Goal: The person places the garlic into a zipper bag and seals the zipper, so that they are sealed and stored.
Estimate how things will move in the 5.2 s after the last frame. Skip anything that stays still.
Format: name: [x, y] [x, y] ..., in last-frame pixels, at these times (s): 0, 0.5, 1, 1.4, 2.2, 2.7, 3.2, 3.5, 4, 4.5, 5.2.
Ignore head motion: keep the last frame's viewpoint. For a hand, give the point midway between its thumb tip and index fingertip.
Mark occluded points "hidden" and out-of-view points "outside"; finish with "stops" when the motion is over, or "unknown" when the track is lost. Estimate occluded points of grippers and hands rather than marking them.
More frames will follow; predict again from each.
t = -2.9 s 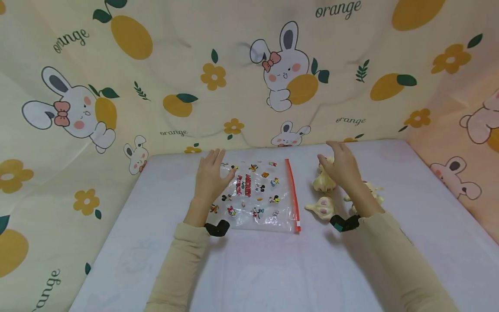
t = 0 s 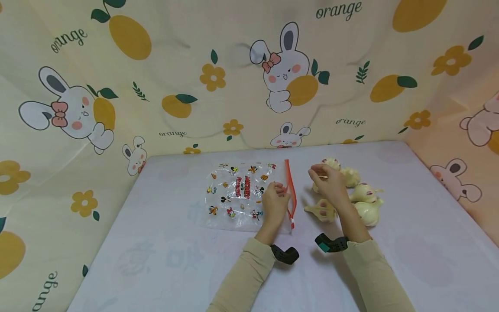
clear cartoon-print zipper bag with red zip: [249, 195] [246, 193] [244, 191] [244, 190] [246, 187] [249, 186] [250, 183] [249, 182] [247, 182] stops
left hand: [290, 190] [284, 185] [279, 177] [276, 174] [259, 165] [250, 173] [244, 162] [241, 161] [247, 162] stops
right hand: [314, 169] [302, 176] [297, 178] [296, 178] [297, 179] [302, 177] [303, 176] [302, 175] [296, 174] [307, 180] [327, 187]

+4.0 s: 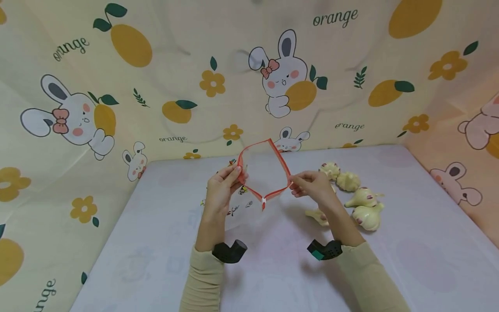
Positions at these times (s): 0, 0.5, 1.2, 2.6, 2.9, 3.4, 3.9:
right hand: [295, 178] [307, 184] [326, 191] [327, 210] stops

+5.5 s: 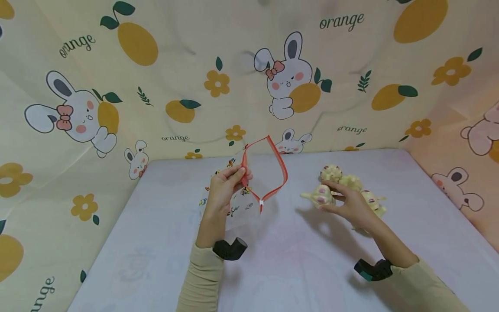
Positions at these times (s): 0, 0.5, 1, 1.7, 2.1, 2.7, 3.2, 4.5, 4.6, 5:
garlic bulb with purple marks: [322, 197] [320, 189] [317, 182] [313, 174] [307, 171] [299, 169] [293, 169] hidden hidden hidden
right hand: [325, 194] [323, 187] [320, 181] [317, 171] [313, 167] [304, 166] [299, 168] [295, 170] [298, 170] [309, 173]

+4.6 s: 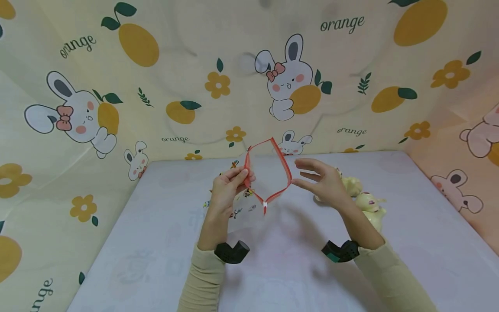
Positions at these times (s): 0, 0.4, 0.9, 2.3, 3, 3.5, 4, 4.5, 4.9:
right hand: [298, 171] [309, 175] [331, 181] [368, 189] [378, 195] [382, 199] [382, 203] [381, 206] [381, 212]

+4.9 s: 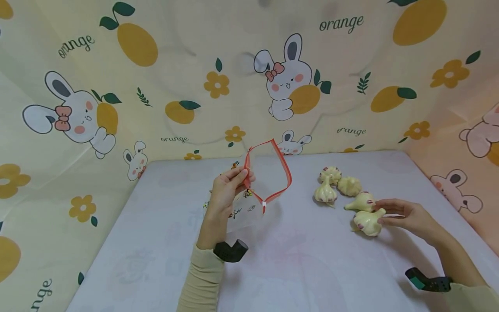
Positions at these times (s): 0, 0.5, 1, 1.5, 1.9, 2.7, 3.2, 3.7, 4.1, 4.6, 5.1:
large pale garlic bulb: [367, 223] [366, 223] [364, 226] [361, 224] [358, 220] [350, 210] [339, 205] [329, 199] [323, 195] [314, 191] [313, 186]
right hand: [381, 212] [378, 216] [378, 221] [375, 219] [372, 214] [365, 205] [354, 199] [343, 194] [337, 189] [326, 184] [327, 180]

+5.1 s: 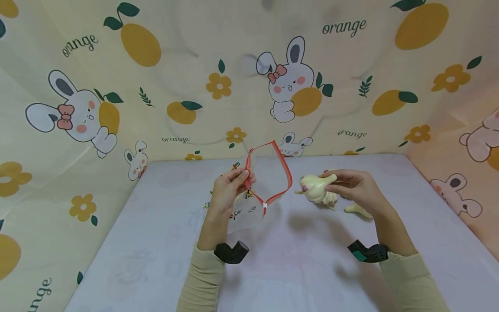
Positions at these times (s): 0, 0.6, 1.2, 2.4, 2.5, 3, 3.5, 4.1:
large pale garlic bulb: [314, 188] [313, 183] [299, 178] [270, 188] hidden hidden hidden hidden
right hand: [329, 182] [328, 178] [315, 174] [298, 175] [299, 175] [303, 176] [315, 181] [335, 183]

